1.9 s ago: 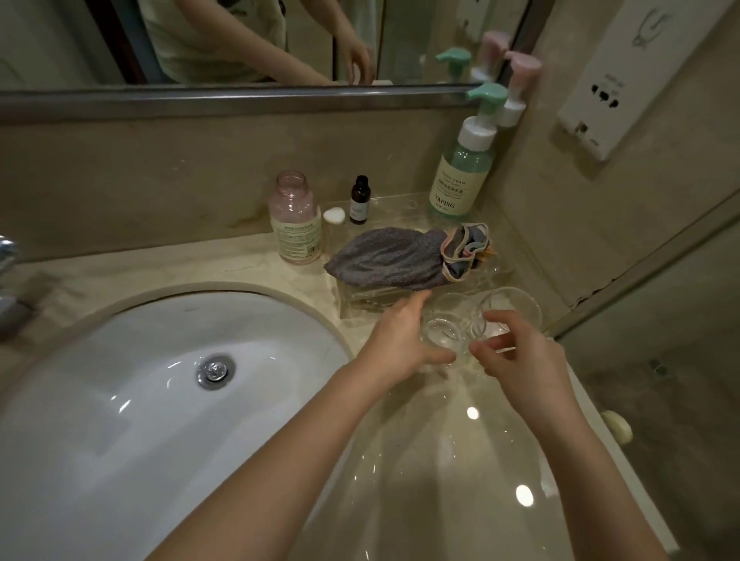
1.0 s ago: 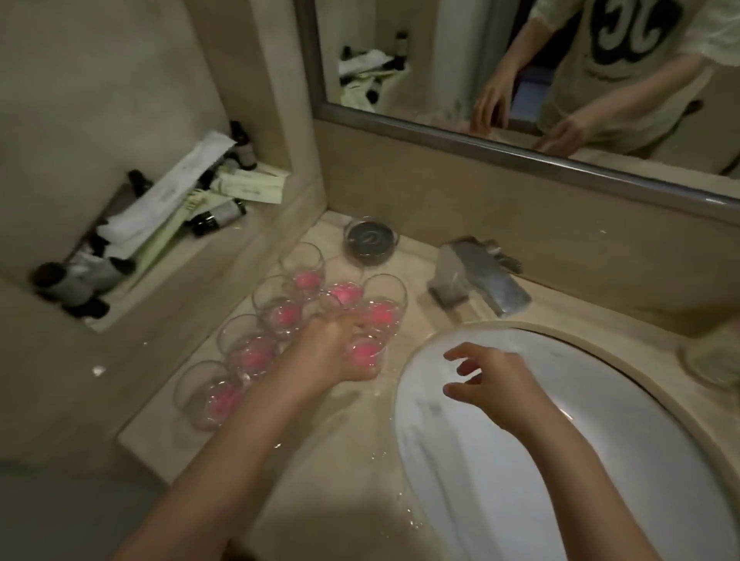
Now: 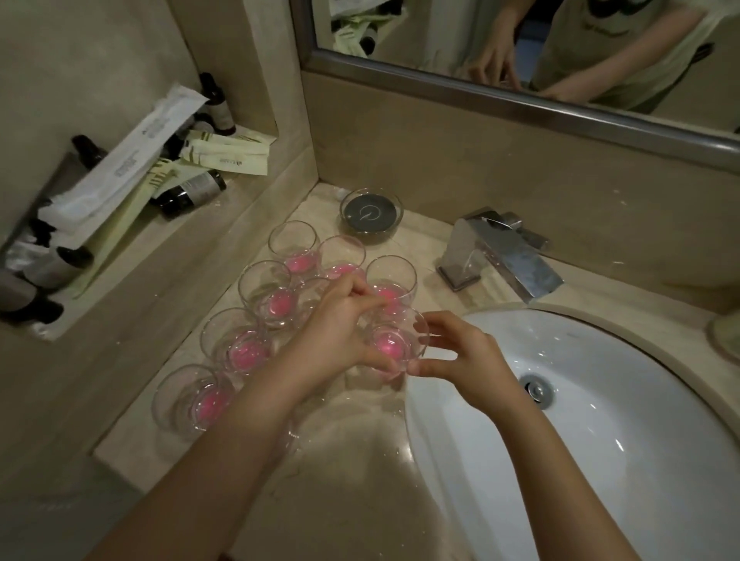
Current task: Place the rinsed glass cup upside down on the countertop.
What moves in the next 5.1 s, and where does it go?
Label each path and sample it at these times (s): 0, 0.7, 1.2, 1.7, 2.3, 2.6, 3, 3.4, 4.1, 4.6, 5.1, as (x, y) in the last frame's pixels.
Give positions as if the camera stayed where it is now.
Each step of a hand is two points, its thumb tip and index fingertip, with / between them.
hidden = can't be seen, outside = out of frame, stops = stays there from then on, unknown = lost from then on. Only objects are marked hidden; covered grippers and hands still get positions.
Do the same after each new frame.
clear glass tumbler: (395, 340) (528, 360) (514, 343) (527, 344) (524, 333) (520, 333) (521, 337) (533, 333) (519, 344) (516, 340) (527, 340)
left hand: (395, 372)/(392, 301) (548, 394)/(533, 322) (544, 371)/(515, 304) (554, 376)/(522, 307) (552, 362)/(522, 296) (547, 361)/(515, 296) (547, 363)/(520, 299) (544, 349)/(549, 332) (533, 340)/(540, 341) (535, 338)/(534, 333) (536, 339)/(546, 340)
right hand: (405, 372)/(413, 322) (551, 373)/(548, 337) (564, 283)/(551, 271) (539, 238)/(520, 234) (545, 229)/(521, 223) (549, 242)/(531, 238) (556, 330)/(518, 321) (555, 328)/(541, 312) (535, 323)/(515, 339) (536, 328)/(523, 323) (544, 338)/(530, 324)

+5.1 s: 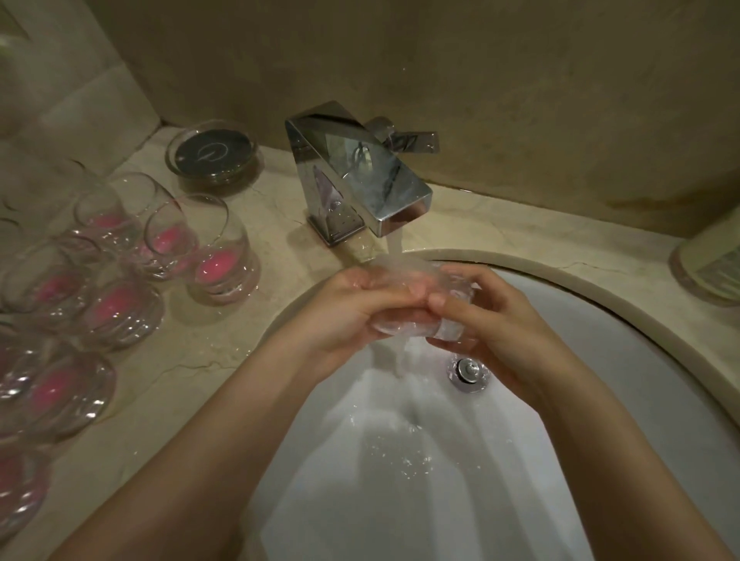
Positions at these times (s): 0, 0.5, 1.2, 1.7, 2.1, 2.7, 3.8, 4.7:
clear glass tumbler: (421, 301) (422, 298) (407, 301) (403, 310) (397, 313) (400, 315) (402, 315) (394, 315)
left hand: (422, 297)/(441, 296) (423, 300)/(444, 292) (409, 270)/(381, 236) (404, 276)/(391, 242) (381, 276)/(388, 255) (403, 276)/(403, 251) (413, 280)/(406, 251) (416, 288)/(412, 263)
right hand: (436, 294)/(427, 278) (445, 271)/(420, 285) (430, 294)/(393, 306) (434, 269)/(407, 246) (422, 271)/(403, 246) (424, 275)/(411, 243) (428, 271)/(412, 240) (428, 278)/(403, 248)

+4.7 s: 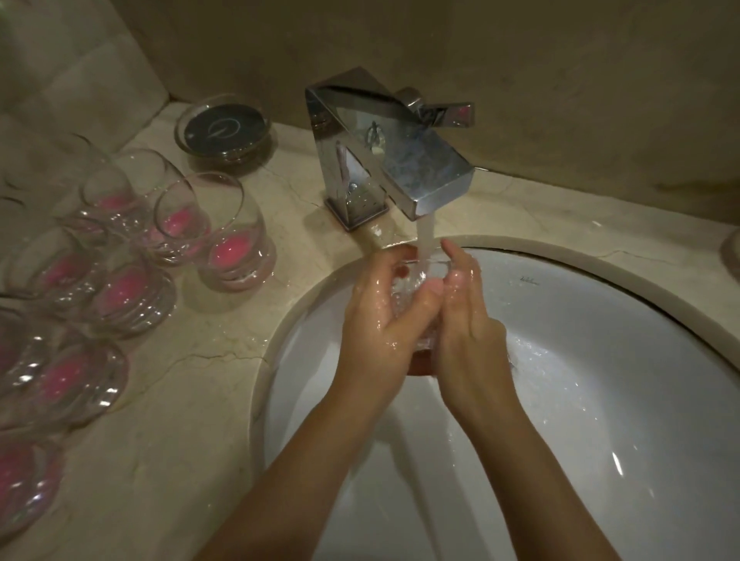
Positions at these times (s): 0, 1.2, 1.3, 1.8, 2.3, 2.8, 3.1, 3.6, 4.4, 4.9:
clear glass tumbler: (421, 307) (421, 302) (419, 303) (417, 303) (423, 298) (432, 283) (429, 291) (451, 297) (506, 400) (639, 435)
left hand: (447, 278)/(441, 249) (432, 264)/(423, 231) (419, 267)/(418, 235) (419, 277)/(410, 249) (451, 337)/(415, 260) (459, 338)/(417, 252) (452, 345)/(420, 253) (478, 348)/(433, 255) (529, 339)/(480, 368) (656, 423)/(564, 344)
right hand: (461, 267)/(432, 234) (450, 248)/(421, 225) (452, 250)/(411, 241) (459, 255)/(438, 229) (460, 268)/(425, 270) (517, 142)/(485, 133) (497, 79)/(468, 77) (520, 104)/(487, 94) (517, 318)/(485, 347) (629, 382)/(610, 344)

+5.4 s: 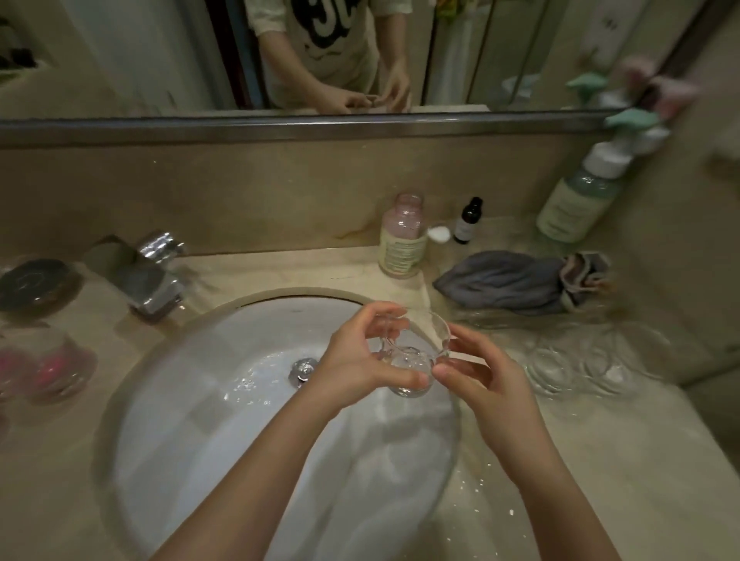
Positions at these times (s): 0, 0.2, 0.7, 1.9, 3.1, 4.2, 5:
clear glass tumbler: (413, 350) (469, 356) (518, 361) (472, 364) hidden hidden hidden
clear glass tumbler: (49, 363) (49, 363) (49, 363) (49, 363) (74, 359) (210, 354) (205, 341)
left hand: (427, 382)/(410, 314) (480, 400)/(457, 328) (522, 399)/(501, 331) (334, 401)/(327, 352) (39, 388)/(45, 316) (201, 364)/(184, 323) (193, 351)/(177, 309)
right hand: (430, 370)/(443, 324) (478, 385)/(496, 346) (524, 387)/(533, 346) (368, 403)/(371, 360) (41, 385)/(62, 332) (199, 362)/(208, 331) (174, 240)/(167, 241)

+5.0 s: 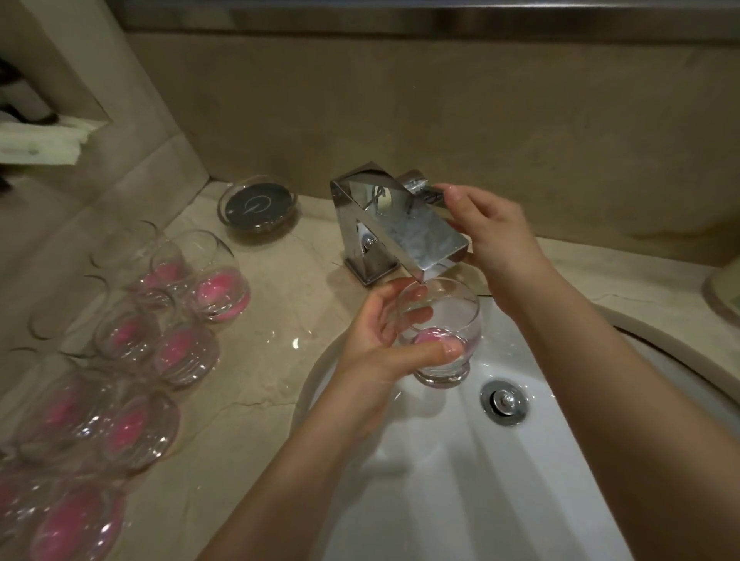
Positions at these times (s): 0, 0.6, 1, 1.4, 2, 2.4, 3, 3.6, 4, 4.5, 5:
clear glass tumbler: (438, 333) (448, 324) (461, 342) (471, 341) (468, 331) (464, 333) (461, 332) (464, 344) (465, 344) (463, 342) (455, 337)
chrome faucet lever: (429, 193) (438, 191) (444, 193) stops
left hand: (459, 356)/(425, 282) (464, 347)/(431, 273) (468, 356)/(444, 293) (487, 368)/(485, 327) (459, 324)/(476, 327) (459, 322)/(471, 317) (471, 333)/(482, 326) (467, 339)/(470, 329) (475, 329)/(477, 324) (469, 334)/(480, 326) (450, 315)/(425, 285)
right hand: (442, 187)/(426, 187) (461, 184)/(441, 195) (498, 300)/(431, 306) (483, 307)/(451, 296) (463, 325)/(460, 300) (463, 343)/(466, 308) (477, 308)/(454, 312) (470, 339)/(458, 314) (473, 330)/(460, 322) (472, 320)/(455, 322) (472, 318)/(448, 315)

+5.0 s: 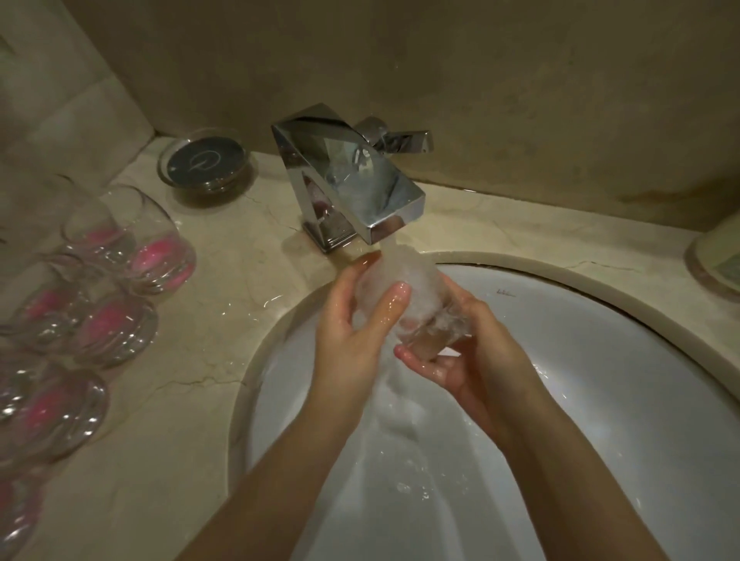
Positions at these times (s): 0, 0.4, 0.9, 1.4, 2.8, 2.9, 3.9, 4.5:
clear glass tumbler: (413, 307) (403, 313) (400, 316) (398, 312) (397, 310) (399, 310) (403, 313) (396, 317)
left hand: (411, 283)/(388, 250) (415, 259)/(400, 231) (406, 280)/(404, 237) (420, 274)/(403, 256) (398, 280)/(402, 243) (387, 280)/(396, 246) (414, 283)/(415, 242) (405, 286)/(409, 251)
right hand: (438, 286)/(412, 283) (425, 275)/(422, 225) (418, 284)/(416, 231) (421, 276)/(417, 230) (425, 274)/(414, 234) (428, 273)/(415, 238) (431, 278)/(424, 233) (418, 273)/(404, 232)

